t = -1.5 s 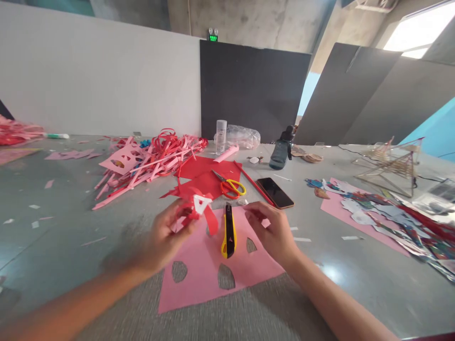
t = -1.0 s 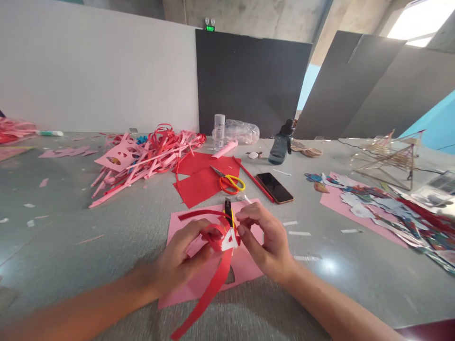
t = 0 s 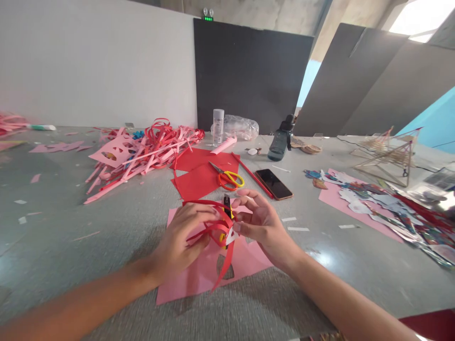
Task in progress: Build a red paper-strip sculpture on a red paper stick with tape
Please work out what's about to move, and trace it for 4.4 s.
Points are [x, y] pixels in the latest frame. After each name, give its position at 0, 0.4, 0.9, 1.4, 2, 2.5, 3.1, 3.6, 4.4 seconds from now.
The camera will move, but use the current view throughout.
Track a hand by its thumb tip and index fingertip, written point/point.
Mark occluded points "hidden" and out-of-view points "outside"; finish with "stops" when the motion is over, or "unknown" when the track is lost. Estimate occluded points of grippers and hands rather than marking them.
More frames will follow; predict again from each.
red paper-strip sculpture with white tape triangle: [225, 232] [235, 216] [219, 213] [215, 226] [200, 219] [210, 217] [211, 221] [211, 223] [214, 230]
left hand: [210, 230]/[218, 222] [199, 237]/[207, 225] [213, 214]/[212, 216] [217, 228]/[219, 222] [198, 216]/[201, 222] [206, 216]/[204, 221] [212, 218]/[207, 227] [212, 220]/[213, 220] [219, 224]/[218, 226]
right hand: [234, 227]/[240, 196] [245, 212]/[262, 186] [222, 212]/[239, 196] [221, 219]/[235, 209] [262, 179]/[262, 171] [253, 209]/[241, 203] [232, 233]/[213, 229] [235, 231]/[219, 228] [232, 231]/[218, 229]

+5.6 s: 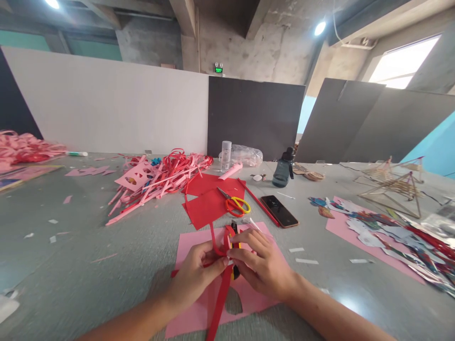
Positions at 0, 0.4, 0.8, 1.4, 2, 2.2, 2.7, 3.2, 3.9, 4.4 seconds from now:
red paper-strip sculpture with white tape triangle: [226, 256] [225, 256] [226, 256] [226, 254] [229, 255] [229, 254] [228, 256] [228, 253] [222, 243] [219, 239]
left hand: [233, 258]/[230, 258] [231, 255]/[228, 256] [232, 258]/[229, 256] [233, 256]/[231, 256] [231, 255]/[233, 254] [231, 254]/[233, 255] [231, 254]/[231, 256] [228, 250]/[226, 252] [221, 241]/[217, 245] [219, 236]/[215, 235]
right hand: [239, 257]/[228, 255] [238, 258]/[228, 256] [238, 259]/[228, 256] [240, 259]/[228, 257] [242, 254]/[233, 251] [242, 253]/[232, 251] [240, 256]/[231, 253] [276, 212]/[283, 207] [270, 212]/[277, 206] [272, 216]/[276, 207]

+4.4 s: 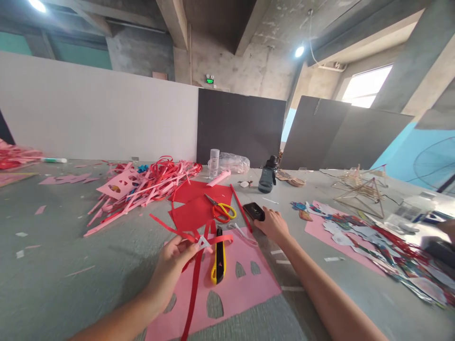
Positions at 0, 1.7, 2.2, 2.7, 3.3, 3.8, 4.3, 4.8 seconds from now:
red paper-strip sculpture with white tape triangle: [203, 243] [196, 239] [195, 237] [196, 245] [196, 244] [202, 245] [206, 252] [206, 262]
smartphone: [255, 212] hidden hidden [262, 217] [258, 218] [257, 222] stops
left hand: [202, 241]/[199, 240] [196, 238]/[191, 239] [196, 235]/[192, 236] [197, 239]/[194, 237] [198, 237]/[193, 245] [201, 240]/[201, 244] [207, 249]/[201, 254] [209, 257]/[203, 266]

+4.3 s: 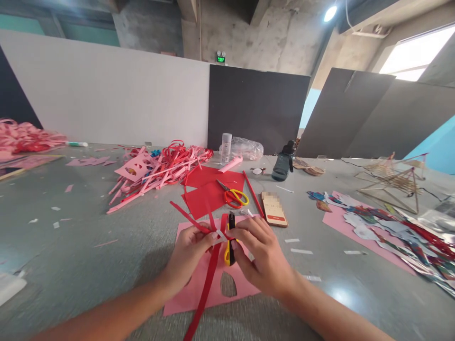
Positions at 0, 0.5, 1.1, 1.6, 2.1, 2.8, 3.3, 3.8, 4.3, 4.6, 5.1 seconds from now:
red paper-strip sculpture with white tape triangle: [220, 236] [220, 245] [220, 247] [220, 246] [221, 247] [222, 248] [222, 248] [225, 248] [223, 248] [221, 247] [222, 251]
left hand: [220, 233]/[214, 237] [222, 240]/[216, 248] [224, 243]/[218, 253] [225, 244]/[219, 254] [225, 246]/[218, 256] [227, 246]/[220, 257] [228, 251]/[222, 258] [227, 246]/[221, 256] [230, 249]/[222, 257] [227, 247]/[219, 258] [227, 246]/[225, 254]
right hand: [236, 242]/[223, 239] [229, 249]/[221, 248] [229, 249]/[224, 251] [230, 250]/[224, 251] [229, 248]/[224, 250] [230, 249]/[226, 253] [230, 250]/[227, 255] [226, 247]/[228, 251] [228, 249]/[229, 252] [228, 248]/[231, 256] [233, 249]/[232, 258]

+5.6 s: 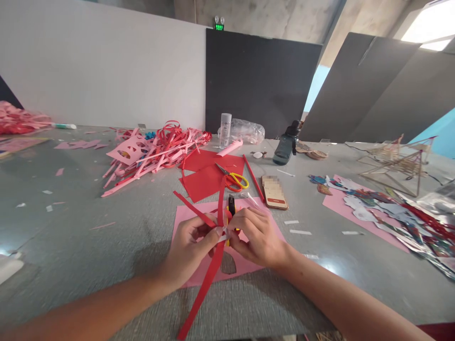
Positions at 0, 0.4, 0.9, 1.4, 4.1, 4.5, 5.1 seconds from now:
red paper-strip sculpture with white tape triangle: [222, 232] [222, 231] [223, 235] [220, 228] [202, 202] [202, 205] [199, 198]
left hand: [225, 227]/[223, 235] [225, 227]/[222, 234] [229, 232]/[224, 240] [221, 224]/[217, 231] [204, 204]/[202, 202] [205, 203]/[205, 198] [202, 199]/[200, 195]
right hand: [235, 229]/[229, 234] [232, 231]/[227, 234] [234, 232]/[230, 239] [239, 235]/[234, 242] unknown

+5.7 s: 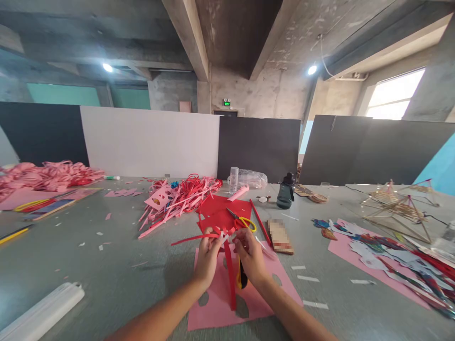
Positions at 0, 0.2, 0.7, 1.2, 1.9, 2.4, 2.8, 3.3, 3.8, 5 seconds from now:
red paper-strip sculpture with white tape triangle: [224, 237] [224, 238] [228, 240] [229, 242] [228, 243] [228, 243] [227, 242] [229, 240] [230, 239] [229, 246]
left hand: [223, 236]/[220, 238] [222, 236]/[221, 237] [227, 240]/[223, 237] [231, 244]/[223, 236] [229, 244]/[228, 244] [229, 243]/[229, 244] [228, 243]/[227, 245] [229, 244]/[223, 237] [229, 245]/[223, 238] [230, 245]/[229, 236]
right hand: [236, 239]/[235, 240] [235, 240]/[235, 238] [235, 241]/[238, 236] [237, 244]/[237, 239] [237, 245]/[233, 246] [236, 245]/[232, 245] [236, 245]/[232, 247] [235, 241]/[238, 242] [235, 241]/[239, 243] [238, 250]/[231, 251]

